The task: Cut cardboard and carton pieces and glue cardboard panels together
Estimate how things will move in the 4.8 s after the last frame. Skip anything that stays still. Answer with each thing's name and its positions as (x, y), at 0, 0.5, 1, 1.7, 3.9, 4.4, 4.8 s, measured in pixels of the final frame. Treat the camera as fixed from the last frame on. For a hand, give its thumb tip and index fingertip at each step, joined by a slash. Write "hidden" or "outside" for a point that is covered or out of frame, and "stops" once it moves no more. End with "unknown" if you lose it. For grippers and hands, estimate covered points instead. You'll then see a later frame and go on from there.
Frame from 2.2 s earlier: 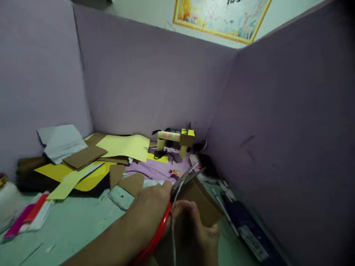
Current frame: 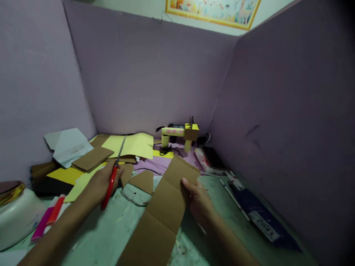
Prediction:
scissors with red and yellow handles: (115, 170) (148, 192) (144, 188) (138, 187) (112, 175) (128, 179) (110, 185)
creased carton strip, brown with a green printed side: (164, 211) (176, 214) (173, 221) (168, 222) (182, 206) (171, 238) (174, 161)
left hand: (125, 170)/(121, 171) (159, 191)/(157, 195) (160, 194)/(153, 184) (157, 192)/(148, 183) (132, 174)/(122, 169) (145, 182)/(138, 175) (124, 172)/(125, 171)
right hand: (183, 179)/(180, 172) (184, 185)/(180, 179) (178, 190)/(171, 186) (187, 177)/(178, 184) unknown

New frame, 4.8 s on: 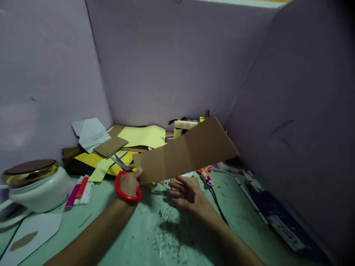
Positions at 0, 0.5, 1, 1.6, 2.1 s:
scissors with red and yellow handles: (125, 171) (156, 186) (160, 186) (161, 186) (163, 188)
creased carton strip, brown with a green printed side: (186, 154) (202, 172) stops
left hand: (138, 160)/(139, 160) (177, 194)/(171, 192) (181, 194)/(177, 190) (182, 199)/(175, 190) (183, 202)/(177, 192)
right hand: (180, 196)/(175, 179) (208, 167)/(198, 164) (211, 166)/(203, 166) stops

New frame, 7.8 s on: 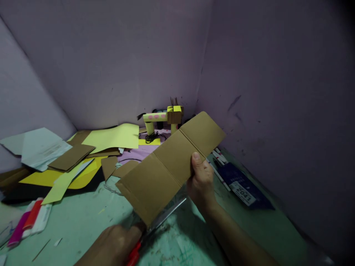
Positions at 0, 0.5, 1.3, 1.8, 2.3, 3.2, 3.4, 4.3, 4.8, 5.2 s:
scissors with red and yellow handles: hidden (97, 188) (85, 188) stops
creased carton strip, brown with a green printed side: (171, 164) (173, 159) (156, 183) (146, 182) (152, 192) (151, 219) (150, 221) (147, 222) (145, 221) (144, 217)
right hand: (194, 152)/(184, 151) (190, 149)/(182, 149) (169, 160)/(162, 164) (149, 186)/(142, 193) (165, 171)/(164, 161) (160, 252)/(150, 189) (160, 253)/(151, 190) (158, 256)/(149, 190) (156, 260)/(152, 183) (157, 213)/(157, 187)

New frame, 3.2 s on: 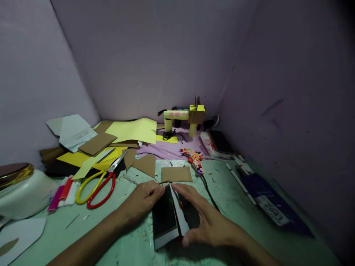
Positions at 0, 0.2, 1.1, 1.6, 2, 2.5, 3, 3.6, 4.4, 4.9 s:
creased carton strip, brown with a green printed side: (171, 216) (171, 218) (167, 217) (165, 216) (164, 211) (176, 221) (186, 233) (189, 239) (172, 222) (169, 212)
left hand: (166, 186)/(160, 202) (166, 186)/(161, 202) (166, 187)/(160, 205) (161, 187)/(164, 180) (141, 178)/(157, 178) (168, 221)/(175, 200) (169, 233)/(179, 213) (173, 240)/(178, 205) (153, 238)/(175, 204) (153, 201)/(157, 210)
right hand: (181, 251)/(172, 186) (181, 252)/(172, 186) (181, 255)/(171, 187) (177, 258)/(173, 180) (177, 211)/(176, 184) (190, 229)/(194, 223) (204, 241)/(198, 234) (201, 241)/(196, 240) (188, 224)/(191, 221) (182, 204)/(185, 210)

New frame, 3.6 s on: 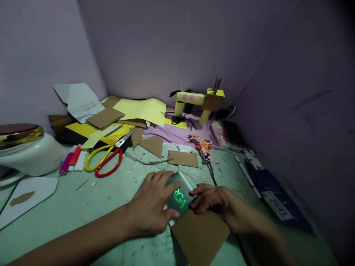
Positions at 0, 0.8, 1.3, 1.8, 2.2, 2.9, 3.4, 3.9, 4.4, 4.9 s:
creased carton strip, brown with a green printed side: (191, 216) (177, 199) (174, 190) (169, 186) (168, 187) (178, 210) (183, 214) (186, 217) (187, 215) (185, 212)
left hand: (175, 214)/(183, 185) (157, 209)/(181, 184) (160, 178)/(162, 187) (161, 173)/(160, 183) (162, 176)/(158, 185) (155, 180)/(171, 169) (154, 200)/(172, 185) (171, 204)/(174, 186) (168, 214)/(176, 182) (163, 184)/(174, 175)
right hand: (202, 219)/(198, 218) (194, 203)/(196, 201) (187, 184)/(188, 191) (180, 196)/(166, 194) (177, 196)/(165, 191) (208, 261)/(197, 236) (198, 257)/(193, 243) (215, 251)/(204, 224) (209, 238)/(198, 216) (209, 230)/(199, 213)

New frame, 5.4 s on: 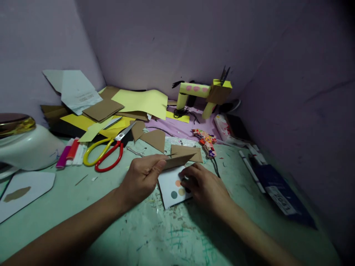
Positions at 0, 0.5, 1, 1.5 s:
creased carton strip, brown with a green printed side: (175, 180) (178, 185) (179, 185) (181, 187)
left hand: (165, 161)/(172, 163) (162, 215)/(178, 195) (164, 214)/(181, 193) (175, 211)/(182, 185)
right hand: (185, 180)/(181, 174) (199, 185)/(197, 176) (200, 190)/(191, 177) (209, 189)/(203, 168)

